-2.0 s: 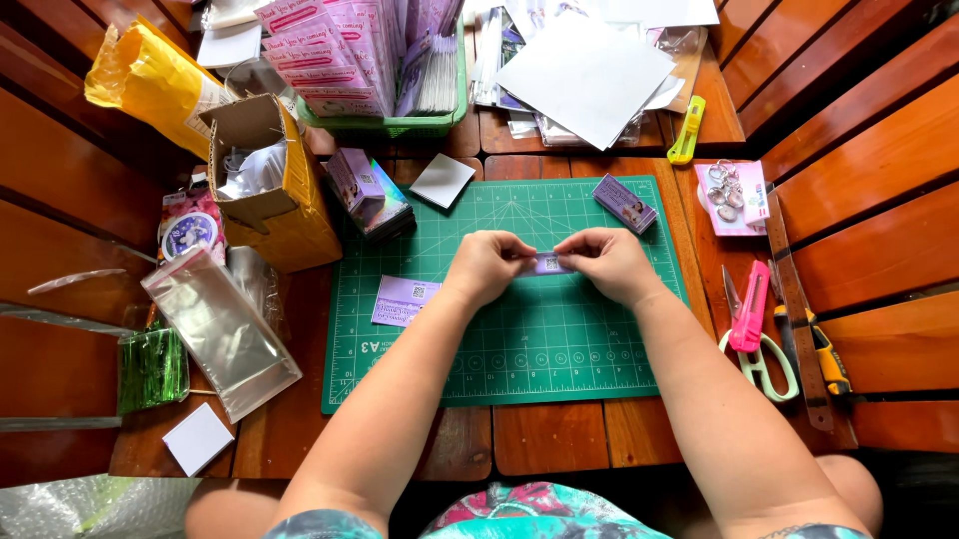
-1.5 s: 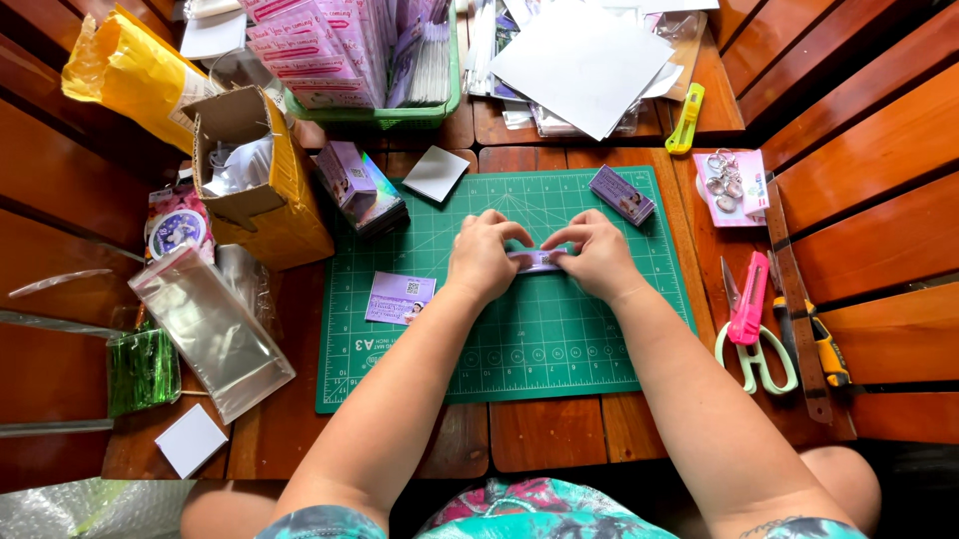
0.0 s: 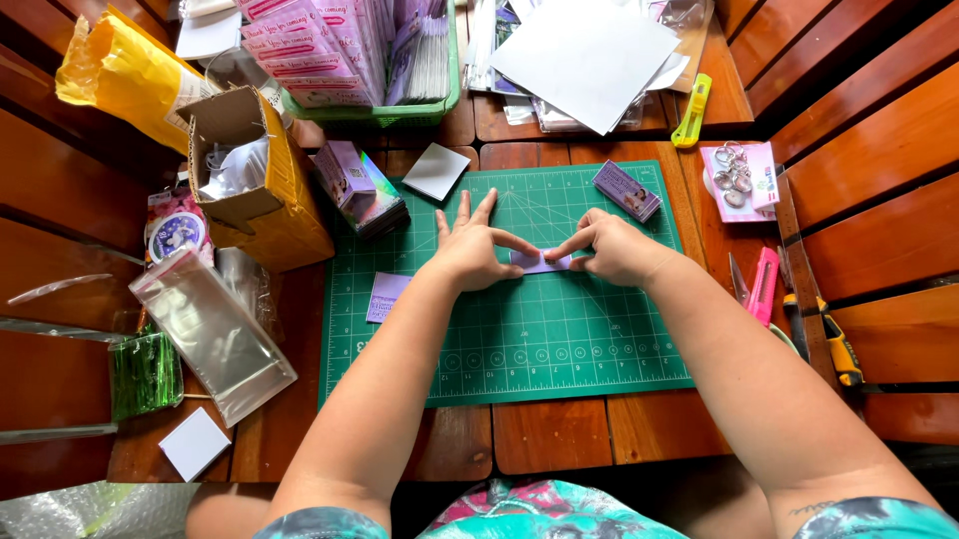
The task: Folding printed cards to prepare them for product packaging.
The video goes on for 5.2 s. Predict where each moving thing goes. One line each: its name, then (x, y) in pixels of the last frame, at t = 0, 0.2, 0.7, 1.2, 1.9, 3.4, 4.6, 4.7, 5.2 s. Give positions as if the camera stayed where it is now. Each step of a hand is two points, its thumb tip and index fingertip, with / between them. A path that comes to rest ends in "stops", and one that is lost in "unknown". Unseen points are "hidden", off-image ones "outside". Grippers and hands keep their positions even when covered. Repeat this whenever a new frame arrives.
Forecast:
purple printed card: (541, 260) (543, 260) (539, 261) (542, 251) (621, 176) (622, 174) (626, 186) stops
purple printed card: (390, 296) (390, 296) (390, 296) (390, 296) (390, 296) (410, 294) (532, 251) (534, 256) (526, 246)
left hand: (525, 274)/(537, 250) (551, 265)/(540, 252) (517, 278)/(520, 247) (531, 241)/(517, 252) (466, 254)/(466, 245) (394, 290)/(386, 282) (530, 265)/(524, 241) (536, 273)/(530, 242) (525, 249)/(508, 207)
right hand: (569, 271)/(553, 258) (568, 272)/(554, 259) (568, 270)/(551, 258) (549, 274)/(548, 258) (645, 170)/(646, 167) (641, 164)/(642, 161) (535, 260)/(533, 238) (535, 269)/(536, 243) (536, 255)/(545, 212)

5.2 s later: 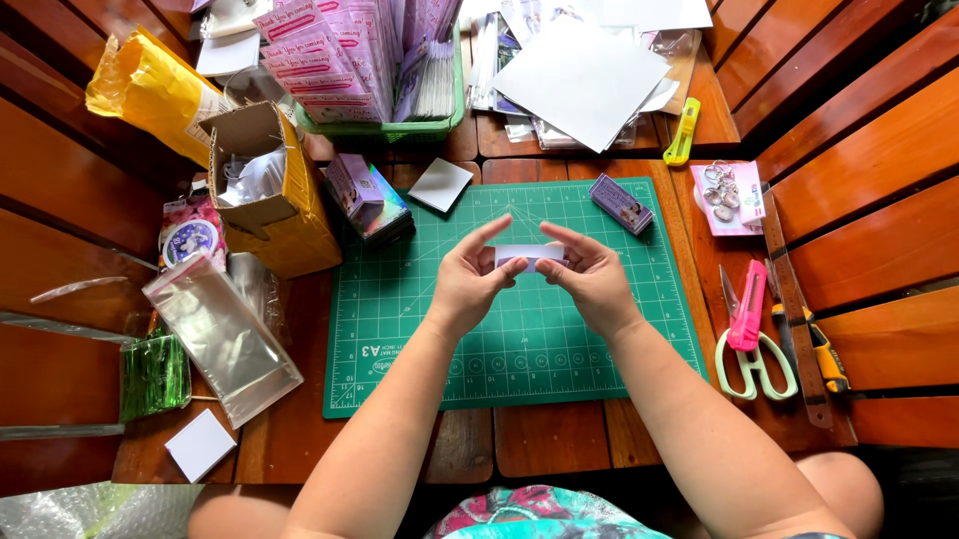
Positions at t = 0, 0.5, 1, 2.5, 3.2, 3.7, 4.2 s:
left hand: (525, 262)/(510, 222) (524, 261)/(522, 249) (516, 257)/(516, 246) (526, 269)/(530, 264) (516, 281)/(532, 259) stops
right hand: (536, 267)/(545, 227) (532, 262)/(538, 249) (534, 264)/(539, 238) (553, 265)/(542, 261) (532, 271)/(542, 263) (545, 278)/(547, 263) (560, 276)/(545, 263)

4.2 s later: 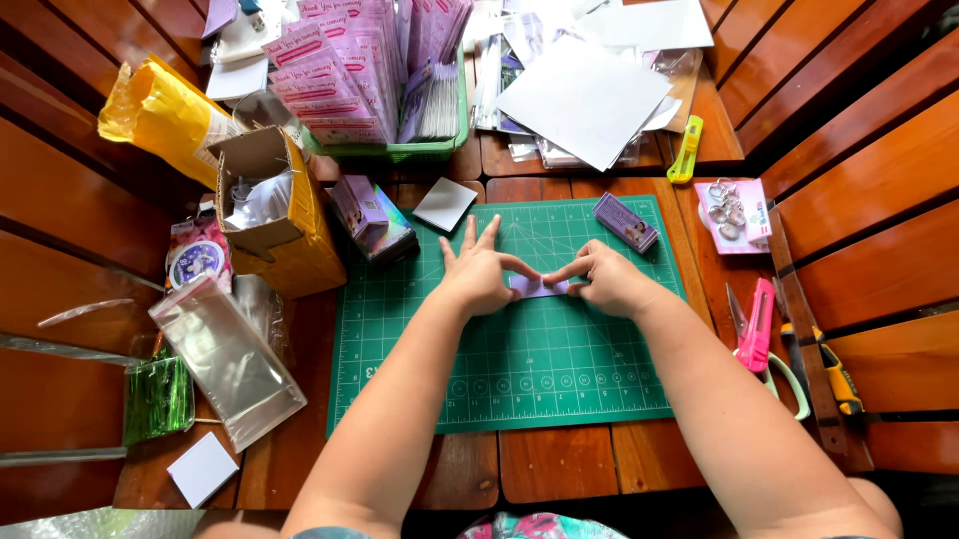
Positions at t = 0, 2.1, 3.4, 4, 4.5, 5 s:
purple printed card: (538, 284) (524, 284) (619, 216) (604, 213) stops
small stack of folded purple cards: (358, 207) (358, 207) (358, 207) (358, 207) (359, 202) (475, 181)
right hand: (566, 291)/(551, 278) (546, 281)/(545, 272) (642, 216)/(641, 213) (606, 219)/(614, 175) (386, 232)/(366, 213) (503, 202)/(491, 196)

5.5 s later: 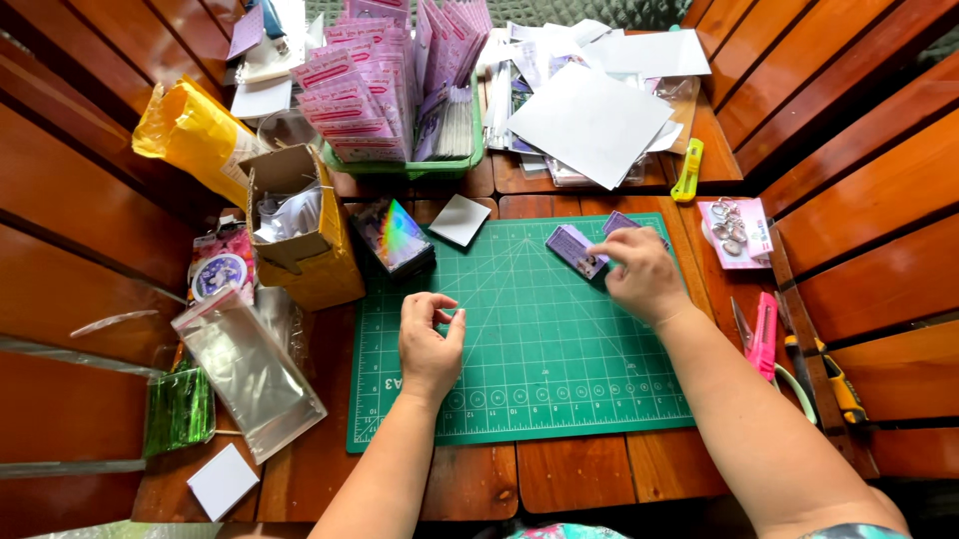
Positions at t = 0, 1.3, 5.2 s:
small stack of folded purple cards: (577, 250) (572, 237) (626, 231)
left hand: (461, 313)/(455, 310) (460, 312)/(454, 308) (354, 531)/outside
right hand: (618, 264)/(599, 252) (589, 253)/(578, 201) (757, 447)/(774, 429)

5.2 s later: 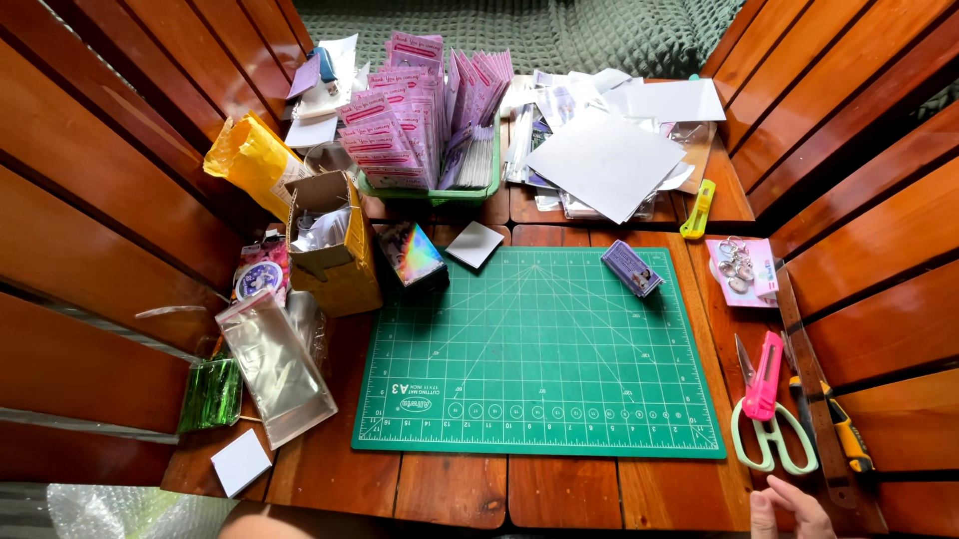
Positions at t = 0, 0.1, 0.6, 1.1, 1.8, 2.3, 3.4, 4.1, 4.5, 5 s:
clear plastic sleeve: hidden hidden hidden (274, 364) (272, 361) (275, 347) (508, 331) (515, 329) (536, 331) (536, 325)
left hand: (350, 536)/outside (390, 517)/(384, 526) (385, 466)/(383, 479) (278, 334)/(229, 347) (236, 352)/(238, 360) (281, 335)/(286, 331) (461, 322)/(448, 313) (455, 323)/(445, 328) (482, 306)/(482, 307) (555, 346)/(554, 322)
right hand: (756, 492)/(776, 475) (753, 493)/(772, 476) (738, 480)/(741, 471) (742, 467)/(741, 457) (741, 469)/(740, 459) (689, 423)/(694, 410) (569, 345)/(580, 322) (585, 340)/(601, 311) (580, 328)/(599, 293) (614, 331)/(619, 310)

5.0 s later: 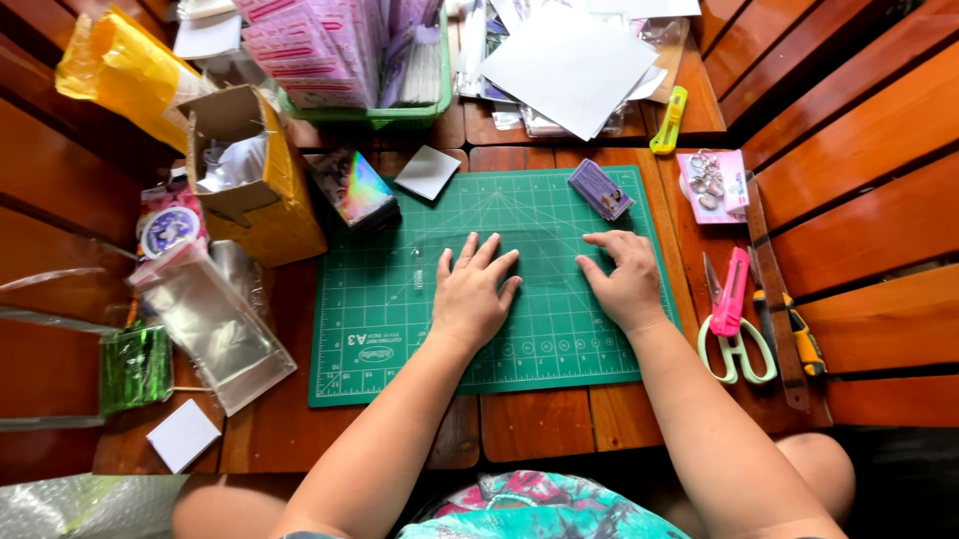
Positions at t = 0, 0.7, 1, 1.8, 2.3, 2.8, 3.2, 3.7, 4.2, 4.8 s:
left hand: (518, 280)/(517, 255) (520, 279)/(516, 255) (519, 278)/(515, 254) (516, 279)/(511, 253) (516, 279)/(512, 253) (506, 275)/(500, 248) (506, 277)/(497, 249) (506, 276)/(500, 249) stops
right hand: (579, 260)/(584, 238) (589, 253)/(578, 235) (577, 260)/(572, 245) (578, 258)/(573, 243) (576, 261)/(573, 241) (574, 263)/(572, 242) (576, 262)/(573, 240) (577, 264)/(573, 244) (639, 208)/(592, 146) (634, 233)/(586, 162)

